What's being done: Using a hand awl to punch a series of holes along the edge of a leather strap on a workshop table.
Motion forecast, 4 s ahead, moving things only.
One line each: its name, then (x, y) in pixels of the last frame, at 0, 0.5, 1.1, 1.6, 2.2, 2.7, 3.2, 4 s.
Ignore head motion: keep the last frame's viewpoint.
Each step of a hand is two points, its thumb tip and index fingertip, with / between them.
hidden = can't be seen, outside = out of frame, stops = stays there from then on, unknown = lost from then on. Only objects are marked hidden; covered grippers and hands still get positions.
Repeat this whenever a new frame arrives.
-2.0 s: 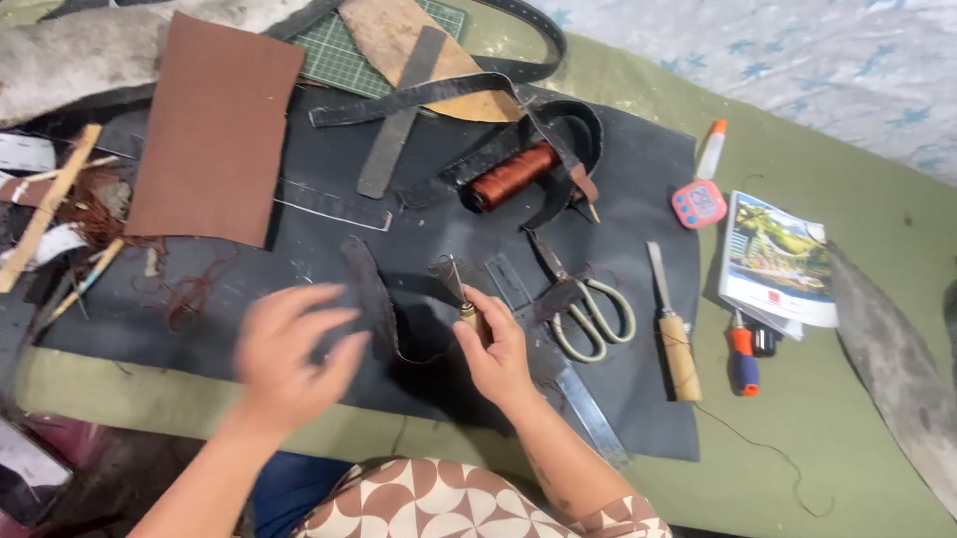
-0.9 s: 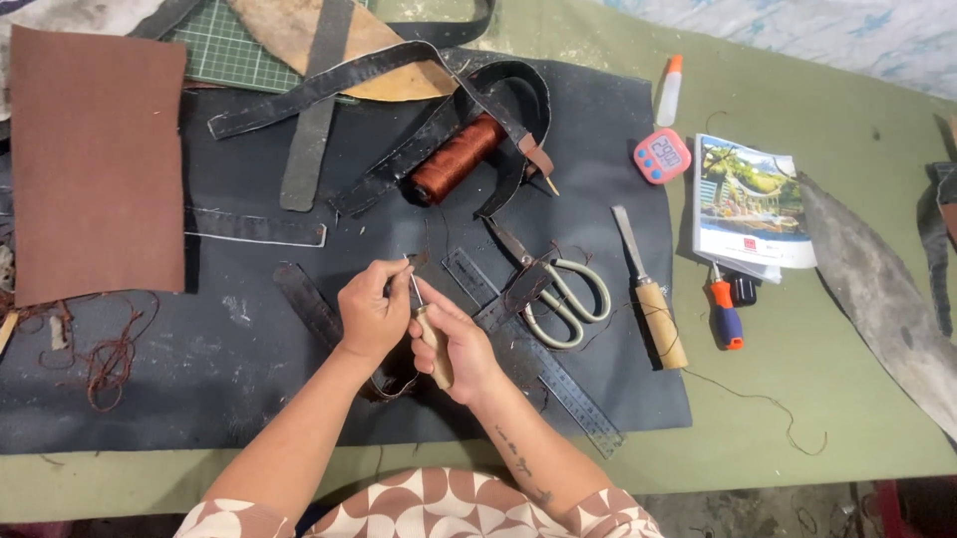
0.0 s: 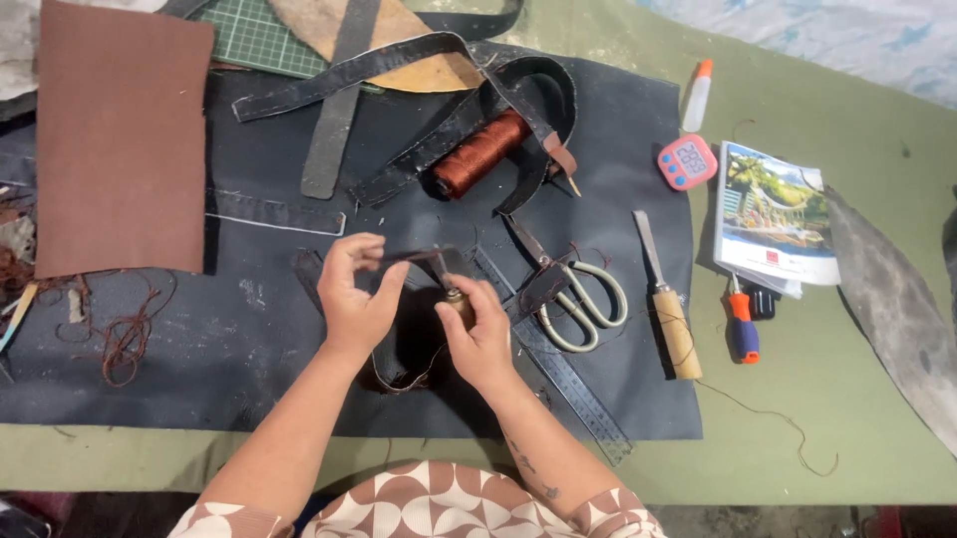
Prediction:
wooden-handled awl: (455, 299) (440, 305) (425, 298) (425, 311) (426, 355) (429, 350) (433, 344) (435, 337)
brown leather strap: (426, 259) (440, 270) (420, 251) (421, 257) (428, 280) (429, 280) (438, 282) (434, 273)
left hand: (401, 259)/(379, 244) (426, 286)/(409, 270) (376, 252)/(380, 249) (388, 256)/(388, 252) (395, 300)/(389, 301) (397, 299)/(394, 300) (405, 306)/(403, 302) (413, 302)/(410, 299)
right hand: (440, 305)/(448, 276) (432, 312)/(433, 279) (430, 309)/(429, 289) (414, 330)/(429, 296) (439, 349)/(402, 329) (443, 354)/(422, 321) (445, 348)/(422, 315) (438, 346)/(424, 316)

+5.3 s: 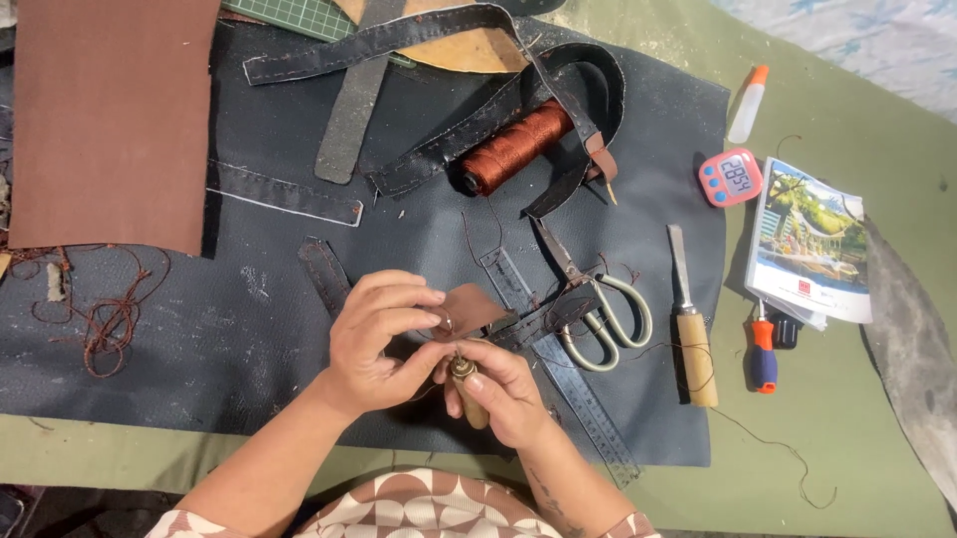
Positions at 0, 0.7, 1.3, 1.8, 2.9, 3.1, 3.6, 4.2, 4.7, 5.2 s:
wooden-handled awl: (464, 372) (451, 396) (449, 400) (457, 394) (428, 394) (453, 374) (457, 380) (453, 388) (448, 342) (460, 359)
brown leather strap: (467, 309) (467, 333) (460, 339) (457, 334) (423, 319) (450, 302) (462, 322) (462, 328) (453, 270) (470, 275)
left hand: (449, 335)/(433, 321) (424, 360)/(416, 359) (421, 364)/(414, 361) (426, 364)/(418, 360) (320, 282)/(317, 294) (382, 314)/(372, 304) (431, 338)/(432, 331) (420, 339)/(422, 338) (413, 281)/(413, 290) (416, 270)/(417, 277)
right hand: (473, 379)/(453, 347) (461, 406)/(443, 366) (457, 408)/(423, 373) (467, 405)/(441, 367) (435, 401)/(409, 362) (460, 383)/(439, 343) (460, 391)/(442, 353) (468, 398)/(439, 359) (448, 350)/(441, 312) (466, 346)/(431, 318)

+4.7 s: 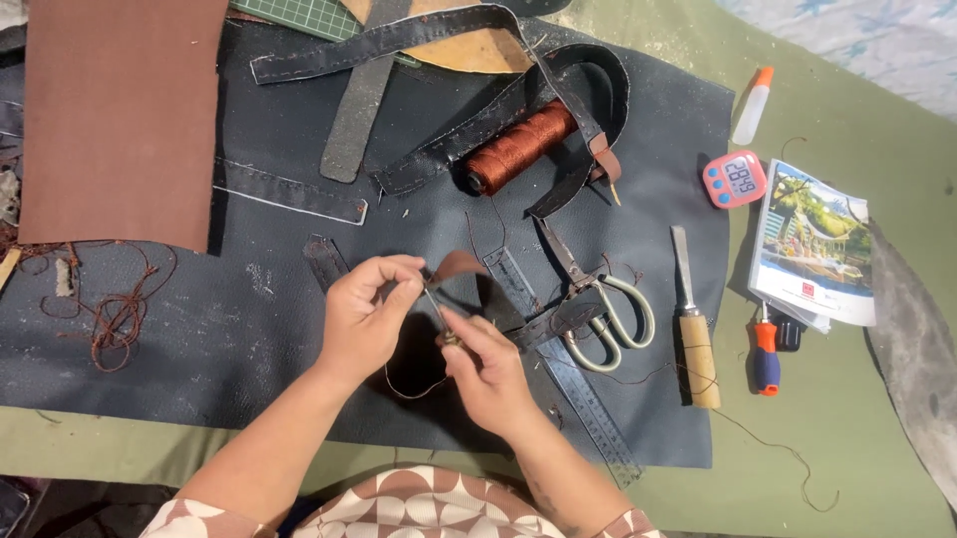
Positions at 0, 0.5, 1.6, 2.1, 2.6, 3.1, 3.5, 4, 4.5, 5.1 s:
wooden-handled awl: (450, 339) (463, 356) (492, 338) (497, 337) (503, 335) (505, 338) stops
brown leather strap: (456, 267) (473, 273) (467, 274) (466, 270) (462, 268) (464, 276) (466, 284) (462, 274) (469, 279) (490, 284)
left hand: (416, 278)/(416, 287) (419, 268)/(420, 275) (452, 309)/(461, 310) (469, 327)/(468, 304) (458, 318)/(461, 303) (446, 304)/(461, 302) (456, 313)/(445, 290) (448, 299)/(452, 298) (447, 307)/(447, 300) (455, 322)/(462, 317)
right hand: (450, 348)/(444, 309) (469, 344)/(434, 315) (461, 327)/(468, 326) (465, 323)/(476, 318) (476, 318)/(487, 318) (476, 328)/(493, 321) (468, 332)/(484, 321) (473, 328)/(486, 318) (460, 346)/(477, 327) (462, 335)/(486, 321)

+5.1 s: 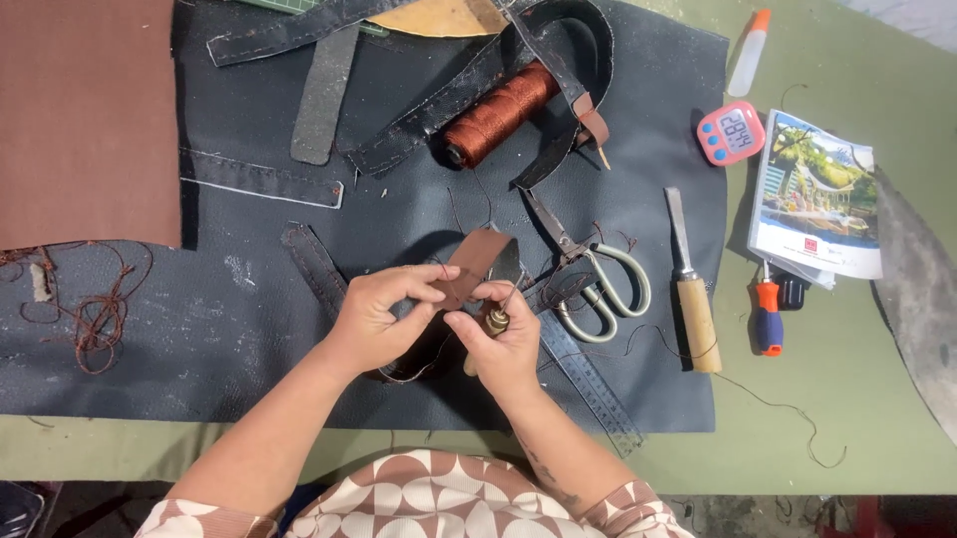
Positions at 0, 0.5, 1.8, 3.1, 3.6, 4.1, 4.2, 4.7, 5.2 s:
wooden-handled awl: (493, 321) (487, 323) (442, 308) (842, 473) (814, 446) (796, 428) (784, 428) (532, 319) (534, 321)
brown leather strap: (474, 260) (476, 262) (467, 251) (410, 234) (311, 195) (129, 167) (214, 171) (304, 212) (301, 202)
left hand: (439, 302)/(445, 295) (446, 301)/(444, 289) (422, 269)/(427, 260) (316, 199)/(316, 206) (99, 164)/(93, 165) (189, 209)/(190, 179) (314, 275)/(315, 231) (420, 322)/(431, 298) (419, 282)/(416, 271)
right hand: (449, 314)/(473, 298) (452, 308)/(460, 311) (443, 313)/(433, 311) (878, 460)/(858, 472) unknown

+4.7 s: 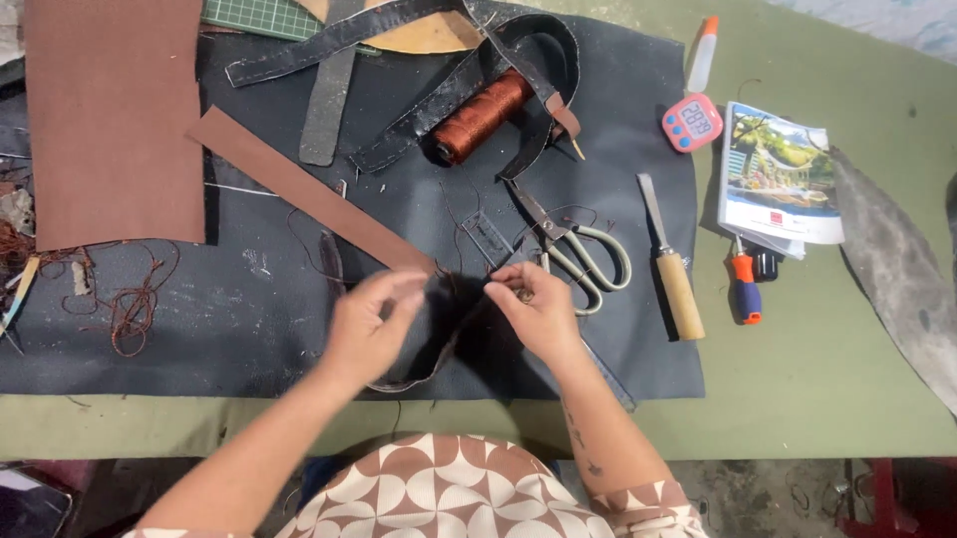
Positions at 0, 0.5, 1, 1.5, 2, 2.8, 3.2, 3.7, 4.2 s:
wooden-handled awl: (522, 291) (524, 294) (503, 242) (462, 260) (451, 261) (450, 263) (449, 262) (452, 265) (465, 279)
brown leather strap: (314, 197) (310, 194) (343, 232) (328, 217) stops
left hand: (419, 294)/(428, 273) (418, 266)/(414, 257) (451, 254)/(455, 247) (417, 211)/(424, 210) (415, 214)/(423, 211) (418, 218)/(426, 212) (418, 219)/(427, 212) (419, 225)/(428, 218) (424, 227)/(431, 222)
right hand: (491, 287)/(497, 280) (497, 294)/(501, 286) (469, 250)/(474, 235) (462, 270)/(459, 236) (456, 272)/(447, 241) (457, 273)/(446, 243) stops

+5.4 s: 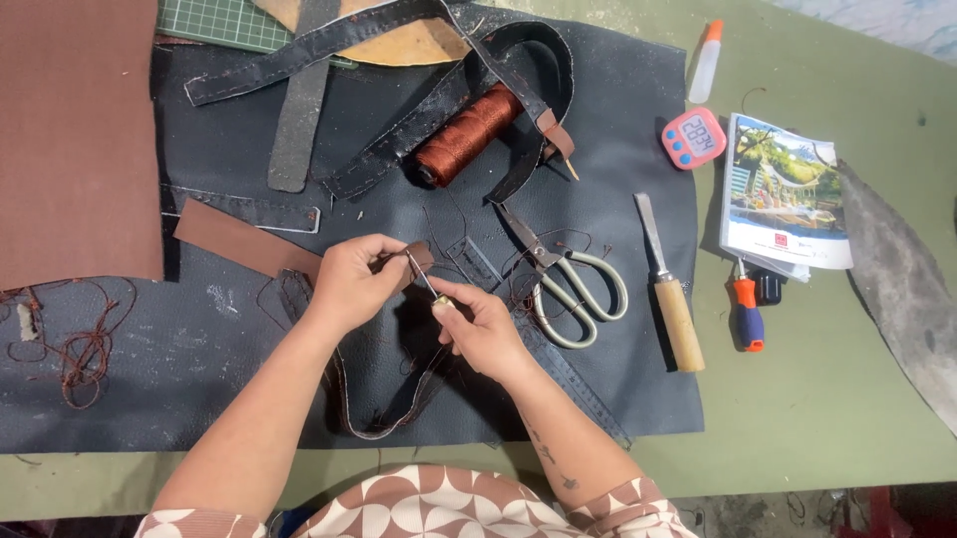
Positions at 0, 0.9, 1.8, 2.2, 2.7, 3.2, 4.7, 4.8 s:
wooden-handled awl: (441, 303) (448, 304) (466, 296) (632, 265) (808, 345) (755, 348) (448, 323) (448, 322)
brown leather strap: (292, 260) (296, 257) (293, 257) (276, 257) (261, 259) (307, 275) (275, 283) (275, 282)
left hand: (401, 260)/(408, 248) (398, 269)/(418, 257) (394, 249)/(404, 248) (373, 234)/(380, 236) (349, 229)/(355, 236) (424, 316)/(430, 302) (400, 270)/(417, 267) (400, 270)/(416, 268)
right hand: (439, 309)/(432, 281) (455, 312)/(441, 290) (471, 314)/(463, 280) (632, 288)/(637, 256) (791, 369)/(801, 339) (747, 382)/(749, 333) (456, 335)/(447, 304) (457, 335)/(447, 304)

